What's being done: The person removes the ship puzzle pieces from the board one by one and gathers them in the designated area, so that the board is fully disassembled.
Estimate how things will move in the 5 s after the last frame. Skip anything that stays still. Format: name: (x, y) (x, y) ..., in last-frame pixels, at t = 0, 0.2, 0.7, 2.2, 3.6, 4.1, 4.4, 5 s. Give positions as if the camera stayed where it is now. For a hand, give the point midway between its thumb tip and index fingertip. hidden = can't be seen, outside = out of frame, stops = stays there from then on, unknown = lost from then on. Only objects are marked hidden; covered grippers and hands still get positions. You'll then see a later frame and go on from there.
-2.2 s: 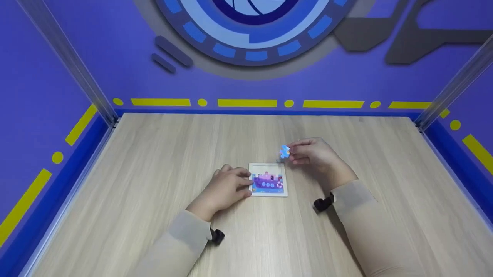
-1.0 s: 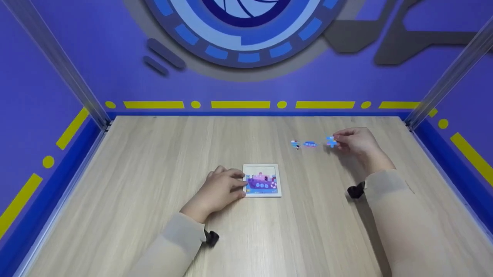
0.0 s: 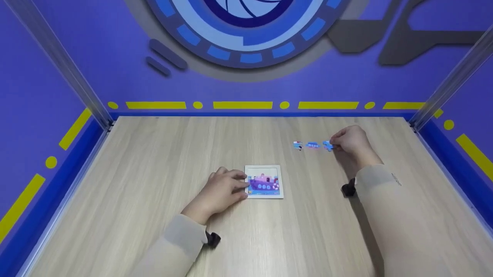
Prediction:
right hand: (334, 144) (333, 144) (335, 143) (267, 165) (261, 184) stops

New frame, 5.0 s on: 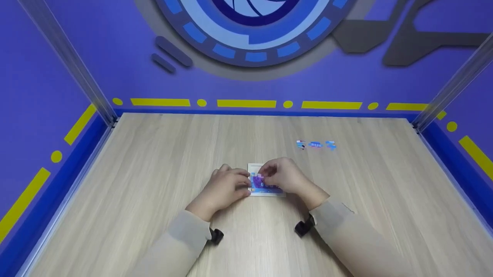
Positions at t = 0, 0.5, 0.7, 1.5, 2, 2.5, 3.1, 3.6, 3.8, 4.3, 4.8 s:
purple ship bow puzzle piece: (257, 178) (260, 172) (266, 165) (308, 143) (307, 148) (304, 154) (306, 159) stops
right hand: (264, 181) (268, 175) (274, 167) (315, 146) (312, 150) (310, 156) (311, 160) (311, 160) stops

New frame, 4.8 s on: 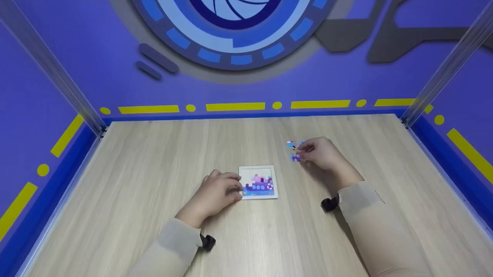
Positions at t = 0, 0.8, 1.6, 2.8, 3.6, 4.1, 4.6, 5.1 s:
right hand: (301, 156) (270, 172) (264, 186) (263, 187) (264, 183) (264, 181) stops

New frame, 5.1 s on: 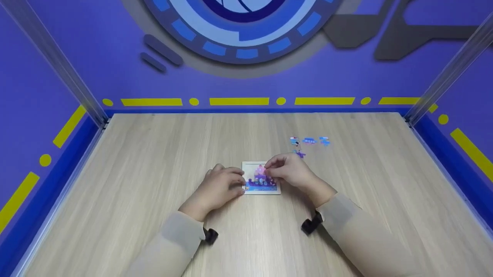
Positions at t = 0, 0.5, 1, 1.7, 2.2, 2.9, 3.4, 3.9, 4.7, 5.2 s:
pink ship cabin puzzle piece: (260, 171) (276, 155) (311, 140) (314, 146) (313, 152) stops
right hand: (268, 174) (283, 157) (317, 142) (321, 146) (318, 151) (319, 152) (320, 149) (311, 147) (279, 174) (276, 181)

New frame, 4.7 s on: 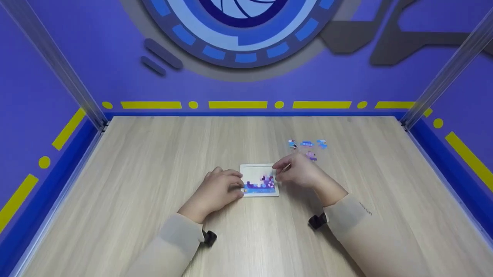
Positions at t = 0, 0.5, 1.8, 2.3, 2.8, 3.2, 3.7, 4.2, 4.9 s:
pink and dark purple puzzle piece: (268, 178) (268, 179) (267, 179) (268, 179) (267, 178) (267, 178) (268, 178) (268, 176) (271, 167)

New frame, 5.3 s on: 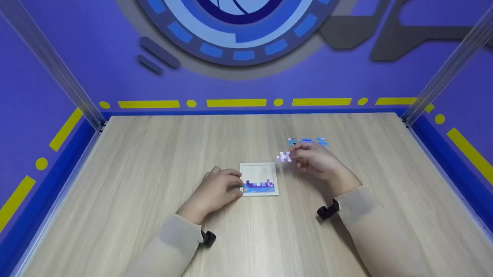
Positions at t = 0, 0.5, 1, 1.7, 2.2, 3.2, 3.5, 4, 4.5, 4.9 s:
pink and dark purple puzzle piece: (284, 157) (312, 146) (327, 145) (327, 154) stops
right hand: (292, 158) (318, 145) (332, 144) (333, 152) (333, 154) (333, 153) (329, 151) (306, 152) (266, 164) (257, 177)

